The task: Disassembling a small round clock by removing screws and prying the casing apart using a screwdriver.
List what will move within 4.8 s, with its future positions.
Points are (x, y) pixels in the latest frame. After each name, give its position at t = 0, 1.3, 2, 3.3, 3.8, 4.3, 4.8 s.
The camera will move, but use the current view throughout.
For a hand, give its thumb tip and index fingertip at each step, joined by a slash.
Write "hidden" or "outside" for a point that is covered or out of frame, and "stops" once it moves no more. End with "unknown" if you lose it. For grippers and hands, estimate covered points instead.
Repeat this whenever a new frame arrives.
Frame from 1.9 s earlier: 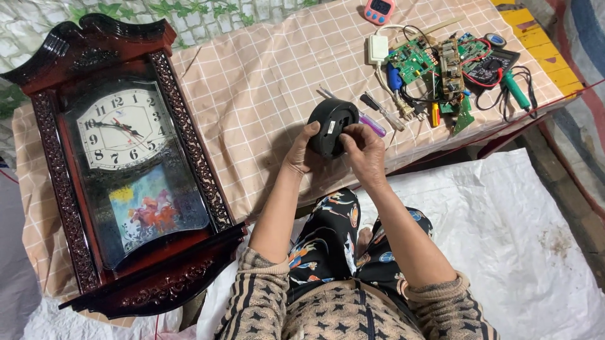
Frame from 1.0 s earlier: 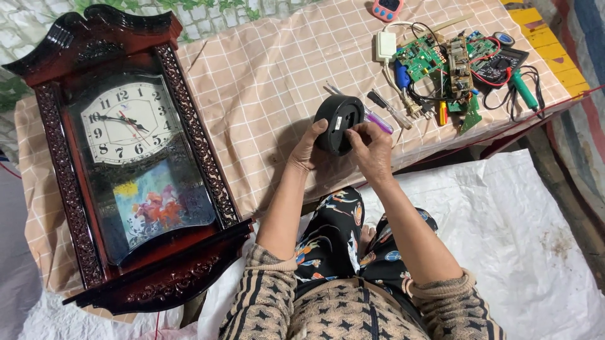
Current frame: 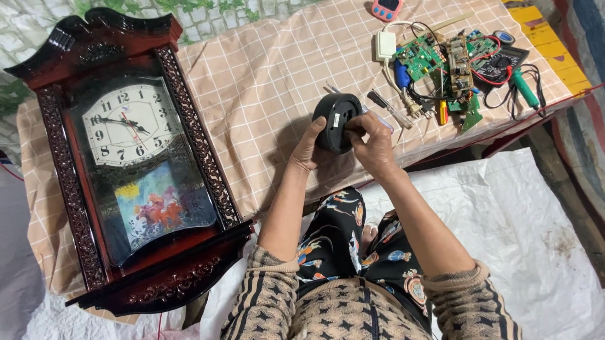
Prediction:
small round black clock: (337, 123) (323, 117) (305, 114) (323, 119) (322, 120) (320, 119) (328, 127)
purple-handled screwdriver: (367, 110) (367, 110) (376, 113) (377, 149) (376, 148) (375, 150) (389, 173)
left hand: (322, 119)/(334, 109) (310, 118)/(317, 101) (275, 110)/(288, 95) (311, 110)/(318, 96) (311, 112)/(318, 98) (303, 106)/(313, 96) (296, 115)/(316, 110)
right hand: (346, 133)/(345, 126) (400, 128)/(402, 116) (389, 135)/(394, 120) (394, 166)/(385, 147) (391, 162)/(390, 144) (389, 157)/(387, 142) (393, 188)/(398, 166)

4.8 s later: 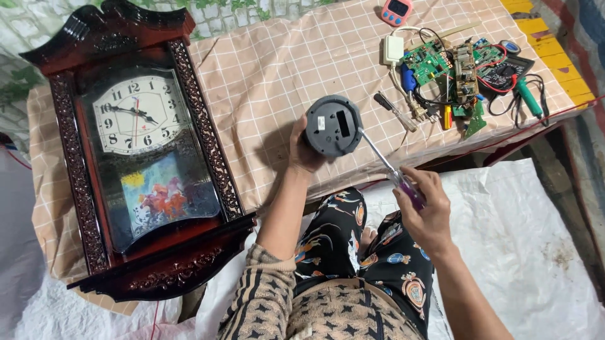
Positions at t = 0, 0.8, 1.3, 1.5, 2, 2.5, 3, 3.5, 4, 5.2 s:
small round black clock: (333, 127) (341, 175) (338, 157) (343, 154) (360, 159) (357, 162) (349, 168) (340, 183) (336, 190) (422, 171)
purple-handled screwdriver: (392, 172) (356, 118) (362, 113) stops
left hand: (301, 114)/(321, 109) (318, 164)/(337, 145) (301, 133)/(329, 129) (308, 129)/(333, 125) (322, 130)/(362, 124) (327, 135)/(363, 131) (324, 140)/(358, 138) (317, 151)/(347, 149) (310, 156)/(338, 155) (407, 164)/(413, 149)
right hand: (396, 188)/(402, 167) (360, 135)/(361, 118) (366, 131)/(376, 115) (386, 166)/(387, 158) (395, 188)/(397, 174) (379, 188)/(381, 183) (356, 205)/(405, 150) (335, 218)/(371, 160) (333, 225)/(367, 169) (391, 191)/(457, 174)

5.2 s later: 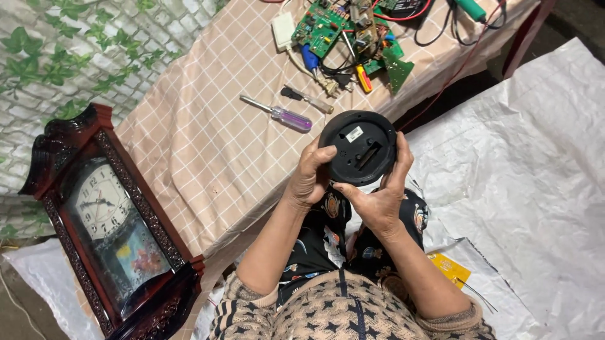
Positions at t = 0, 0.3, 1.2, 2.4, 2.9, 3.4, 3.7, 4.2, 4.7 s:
small round black clock: (357, 148) (353, 148) (333, 150) (294, 157) (295, 160) (291, 163) (291, 166) (282, 161) (281, 134)
left hand: (334, 149)/(343, 126) (323, 144)/(334, 122) (300, 134)/(318, 114) (269, 132)/(271, 136) (280, 139)/(273, 128) (272, 142)/(271, 133) (277, 147)/(272, 137) (261, 142)/(259, 133) (261, 139)/(243, 122)
right hand: (330, 185)/(401, 132) (333, 186)/(394, 130) (321, 190)/(365, 135) (337, 155)/(321, 154) (325, 144)/(318, 132) (316, 147)/(310, 139) (314, 156)/(307, 142) (309, 147)/(302, 136) (309, 136)/(312, 119)

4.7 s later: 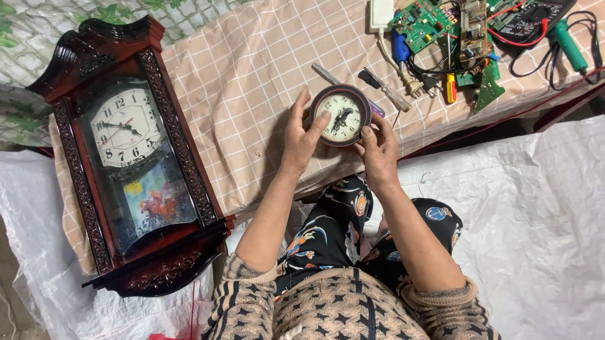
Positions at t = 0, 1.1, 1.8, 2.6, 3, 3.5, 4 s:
small round black clock: (340, 116) (314, 96) (310, 97) (318, 95) (338, 84) (351, 83) (329, 79)
purple-handled screwdriver: (337, 83) (337, 83) (362, 93) (361, 127) (387, 120) (382, 111) (365, 96)
left hand: (329, 113)/(306, 89) (336, 111)/(288, 71) (289, 87)/(306, 85) (292, 69)/(312, 69) (343, 90)/(325, 58) (375, 105)/(352, 61) (173, 182)/(139, 148)
right hand: (365, 128)/(370, 112) (339, 129)/(350, 103) (376, 117)/(385, 104) (391, 147)/(393, 132) (416, 140)/(417, 131) (393, 123)/(395, 110) (303, 157)/(296, 147)

